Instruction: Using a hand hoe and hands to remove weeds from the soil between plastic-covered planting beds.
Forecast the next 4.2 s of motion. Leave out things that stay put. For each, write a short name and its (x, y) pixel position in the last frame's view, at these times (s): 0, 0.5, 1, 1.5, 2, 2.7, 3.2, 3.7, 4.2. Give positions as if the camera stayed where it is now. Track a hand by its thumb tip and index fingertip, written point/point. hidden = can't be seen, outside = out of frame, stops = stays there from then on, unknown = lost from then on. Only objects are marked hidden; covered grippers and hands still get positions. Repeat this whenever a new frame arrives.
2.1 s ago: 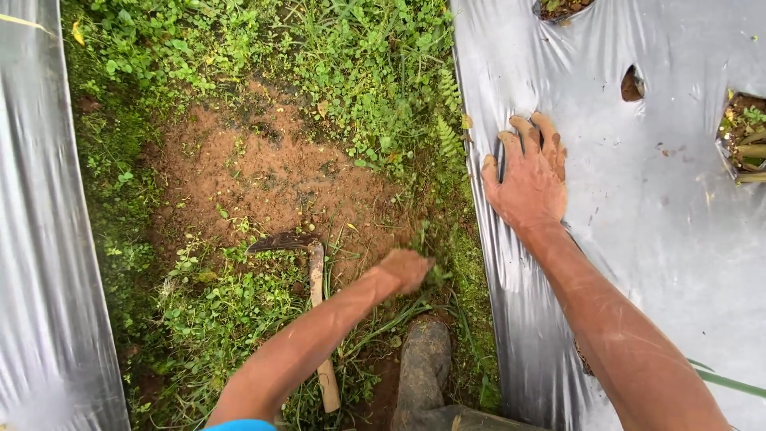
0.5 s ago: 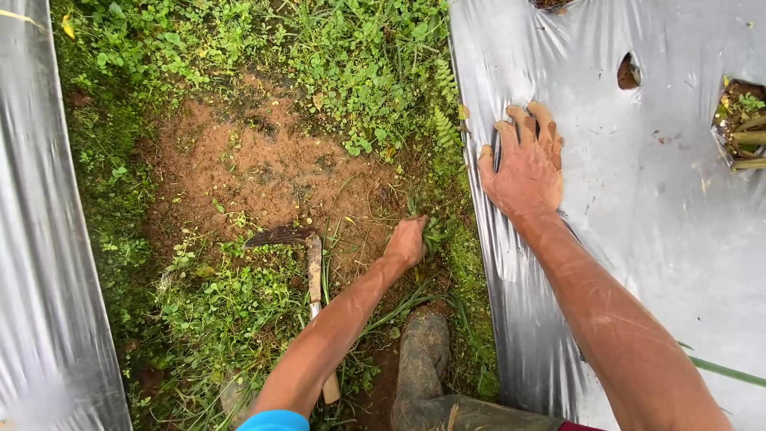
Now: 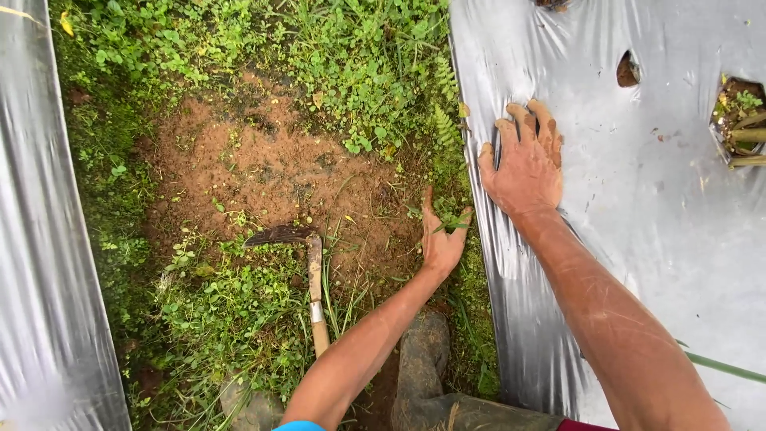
clump of green weeds: (448, 217) (371, 223) (54, 237) (90, 388) (132, 360) (172, 363) (173, 350) (151, 379) (161, 363)
left hand: (473, 206)/(429, 185) (389, 228)/(374, 225) (93, 226)/(123, 274) outside/(118, 336) outside/(95, 332) (174, 411)/(155, 331) (186, 381)/(183, 345) outside/(157, 396) (185, 407)/(168, 364)
right hand: (488, 146)/(498, 128) (489, 148)/(498, 130) (184, 168)/(215, 177) outside/(121, 385) (206, 404)/(203, 305) (208, 373)/(203, 329) (187, 404)/(186, 325) (207, 383)/(217, 322) (200, 389)/(199, 341)

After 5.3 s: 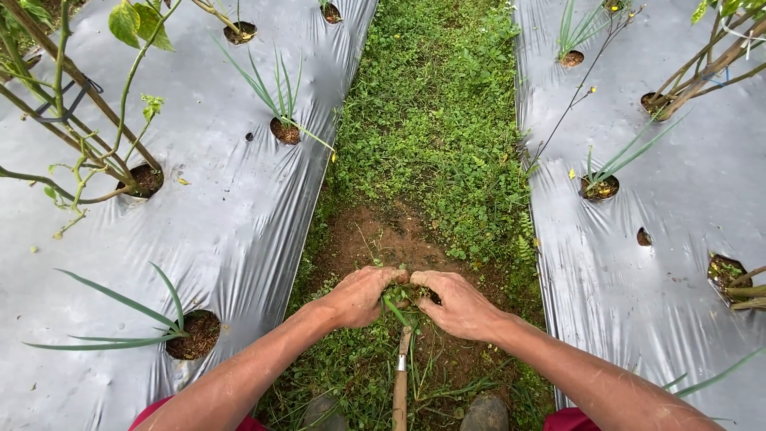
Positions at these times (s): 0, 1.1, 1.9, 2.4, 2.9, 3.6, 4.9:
clump of green weeds: (405, 297) (438, 235) (396, 255) (407, 249) (404, 248) (392, 253) (419, 234)
left hand: (381, 305)/(405, 288) (338, 250)/(349, 224) (382, 282)/(389, 258) (395, 273)/(383, 241) (387, 272)/(391, 253) (398, 282)/(398, 257) (404, 261)/(407, 256)
right hand: (427, 300)/(408, 279) (467, 244)/(466, 233) (429, 276)/(427, 262) (440, 265)/(435, 258) (427, 268)/(420, 260) (418, 275)/(426, 251) (440, 247)/(448, 231)

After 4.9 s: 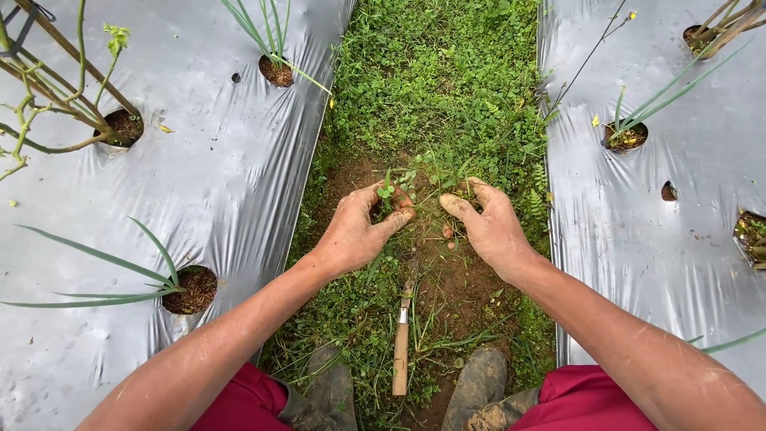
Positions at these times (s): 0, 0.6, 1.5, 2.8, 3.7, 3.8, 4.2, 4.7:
clump of green weeds: (425, 186) (423, 203) (412, 206) (420, 215) (417, 211) (420, 208) (415, 221) (463, 200)
left hand: (407, 215)/(412, 209) (422, 234)/(418, 202) (412, 236)/(395, 196) (407, 238)/(407, 205) (395, 220)/(395, 196) (390, 216)/(390, 197) (414, 231)/(416, 214) (393, 223)/(396, 209)
right hand: (448, 200)/(458, 182) (452, 222)/(450, 198) (433, 242)/(440, 202) (443, 239)/(437, 213) (457, 222)/(451, 208) (464, 219)/(458, 203) (430, 245)/(428, 215) (487, 198)/(483, 179)

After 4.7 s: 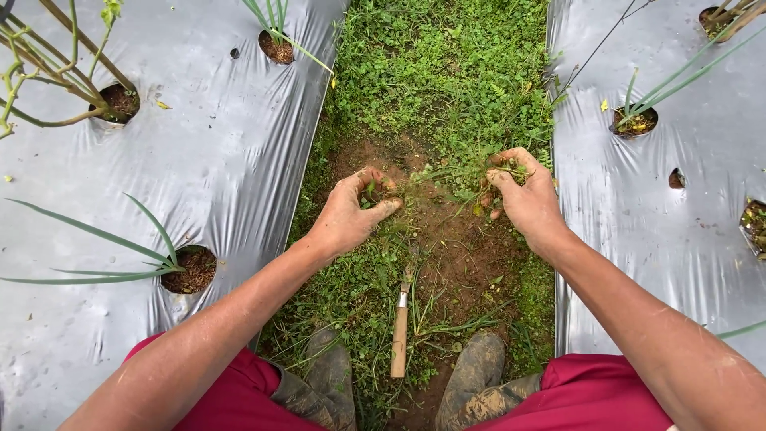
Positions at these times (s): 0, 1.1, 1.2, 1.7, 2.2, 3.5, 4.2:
clump of green weeds: (467, 182) (430, 188) (432, 194) (460, 183) (445, 185) (459, 181) (430, 187)
left hand: (395, 204)/(398, 190) (411, 214)/(416, 196) (413, 214)/(416, 195) (402, 209)/(407, 191) (402, 220)/(417, 186) (410, 223)/(412, 216) (425, 201)/(424, 196)
right hand: (492, 180)/(488, 160) (427, 213)/(444, 178) (421, 219)/(435, 187) (461, 192)/(474, 169) (447, 211)/(461, 175) (456, 191)/(471, 170) (440, 204)/(436, 181)

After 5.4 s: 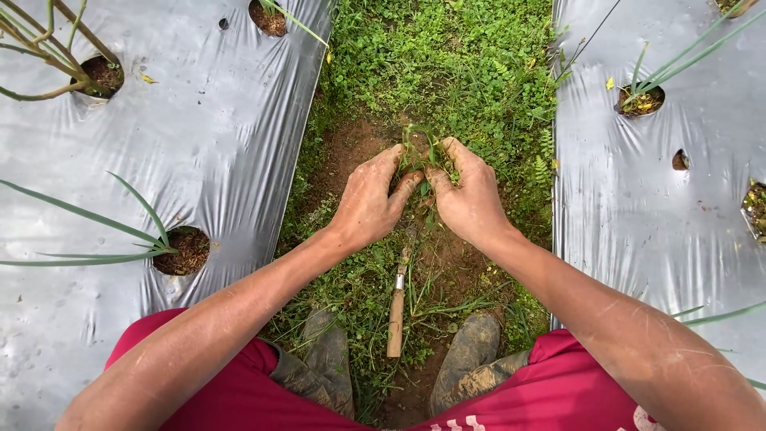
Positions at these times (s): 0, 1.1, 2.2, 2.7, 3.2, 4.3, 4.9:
clump of green weeds: (423, 159) (386, 178) (313, 135) (403, 186) (294, 125) (409, 175) (409, 174)
left hand: (418, 173)/(419, 160) (375, 199)/(379, 179) (342, 137)/(334, 132) (412, 194)/(408, 180) (320, 122)/(295, 115) (403, 191)/(407, 177) (404, 189)/(405, 170)
right hand: (434, 176)/(435, 139) (400, 200)/(406, 174) (445, 187)/(439, 182) (432, 192)/(434, 191) (448, 182)/(449, 186) (430, 190)/(426, 168) (444, 176)/(435, 157)

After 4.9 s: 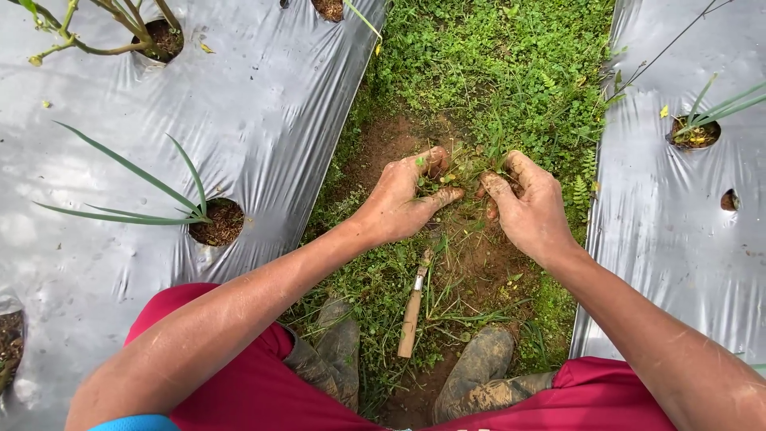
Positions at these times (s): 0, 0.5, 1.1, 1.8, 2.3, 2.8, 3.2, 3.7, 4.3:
clump of green weeds: (461, 176) (426, 179) (408, 178) (415, 190) (438, 196) (424, 201) (418, 207) (418, 208) hidden
left hand: (457, 191)/(460, 172) (451, 189)/(451, 173) (427, 190)/(430, 166) (434, 201)/(438, 178) (450, 208)/(456, 190) (431, 212)/(434, 200) (425, 222)/(428, 201) (417, 218)/(425, 200) (559, 230)/(574, 204)
right hand: (496, 184)/(489, 163) (561, 147)/(554, 136) (450, 221)/(453, 177) (517, 183)/(504, 176) (468, 214)/(451, 200) (538, 189)/(528, 179) (503, 238)/(490, 216) (594, 192)/(590, 172) (612, 217)/(609, 199)

